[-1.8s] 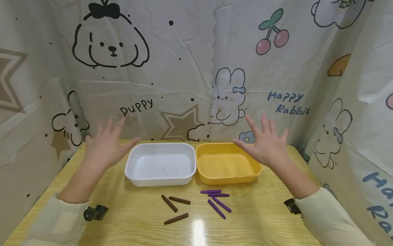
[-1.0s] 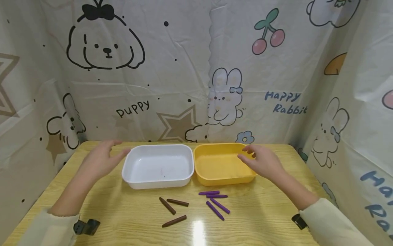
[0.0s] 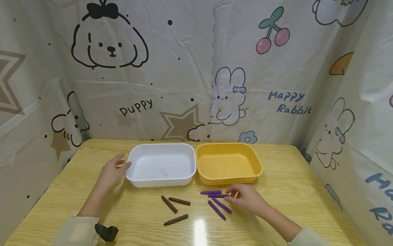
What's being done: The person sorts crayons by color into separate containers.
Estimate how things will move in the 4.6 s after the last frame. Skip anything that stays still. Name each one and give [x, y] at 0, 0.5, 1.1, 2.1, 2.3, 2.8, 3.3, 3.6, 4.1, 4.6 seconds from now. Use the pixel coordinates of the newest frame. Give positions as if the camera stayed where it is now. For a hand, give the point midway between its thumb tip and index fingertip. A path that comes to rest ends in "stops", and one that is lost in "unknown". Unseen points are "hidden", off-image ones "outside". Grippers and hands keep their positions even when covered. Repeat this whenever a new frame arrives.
purple crayon: [222, 206] [220, 204] [219, 196] [194, 170] [185, 167] [173, 168] [171, 171] stops
right hand: [224, 194] [218, 201] [219, 196] [194, 169] [186, 167] [172, 168] [171, 171] [172, 171] [172, 169] [178, 162]

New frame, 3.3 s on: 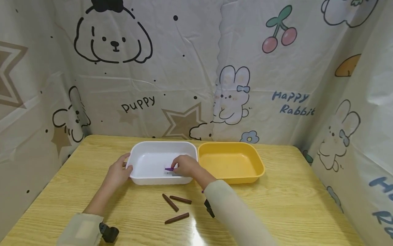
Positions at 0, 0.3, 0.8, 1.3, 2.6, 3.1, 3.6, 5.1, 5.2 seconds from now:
purple crayon: [218, 209] [218, 209] [218, 209] [218, 209] [218, 209] [217, 208] [217, 207] [213, 181] [212, 179]
right hand: [173, 170] [174, 170] [174, 168] [180, 160] [214, 201] [214, 205] [216, 205] [210, 181] [209, 180]

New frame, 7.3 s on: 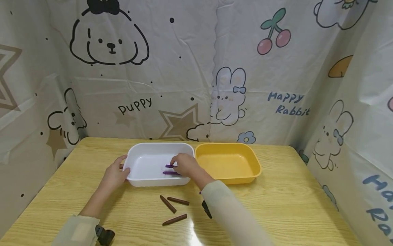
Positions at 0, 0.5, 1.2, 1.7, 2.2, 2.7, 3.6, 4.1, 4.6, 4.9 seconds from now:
right hand: [173, 166] [173, 167] [173, 167] [170, 163] [174, 163] [185, 170] [202, 190] [215, 193] stops

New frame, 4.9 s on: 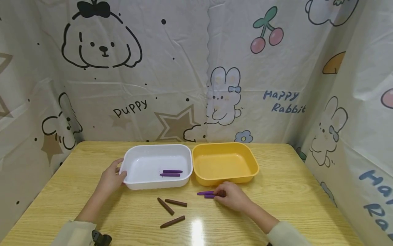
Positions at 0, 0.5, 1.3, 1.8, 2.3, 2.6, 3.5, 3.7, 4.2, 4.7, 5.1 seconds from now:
purple crayon: [214, 197] [213, 198] [206, 191] [198, 176] [190, 162] [184, 158] [172, 165] [172, 166] [171, 168] stops
right hand: [213, 195] [211, 197] [204, 191] [198, 176] [189, 163] [184, 159] [172, 165] [172, 166] [174, 167] [174, 165] [170, 160]

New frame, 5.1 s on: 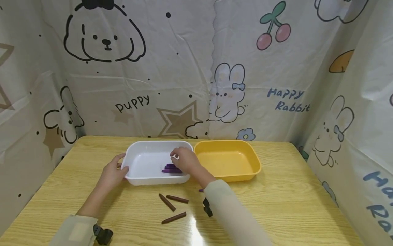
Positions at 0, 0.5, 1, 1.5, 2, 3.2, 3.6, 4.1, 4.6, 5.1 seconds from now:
purple crayon: [201, 191] [201, 191] [201, 191] [201, 191] [201, 191] [210, 193] [210, 195] [206, 192] [202, 173] [194, 164]
right hand: [172, 157] [173, 155] [181, 169] [196, 181] [206, 188] [208, 191] [208, 192] [205, 189] [200, 172] [194, 164]

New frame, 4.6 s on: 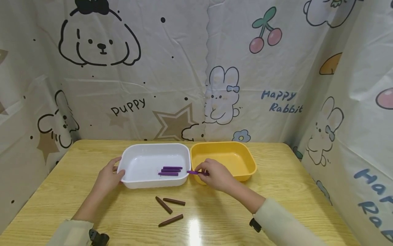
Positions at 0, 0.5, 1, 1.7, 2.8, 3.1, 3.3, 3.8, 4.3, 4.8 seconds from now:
purple crayon: [197, 173] [190, 165] [180, 161] [171, 163] [171, 165] [171, 165] [169, 166] [173, 166] stops
right hand: [197, 174] [190, 165] [180, 161] [172, 163] [174, 164] [173, 164] [171, 162] [168, 155] [177, 151] [197, 149]

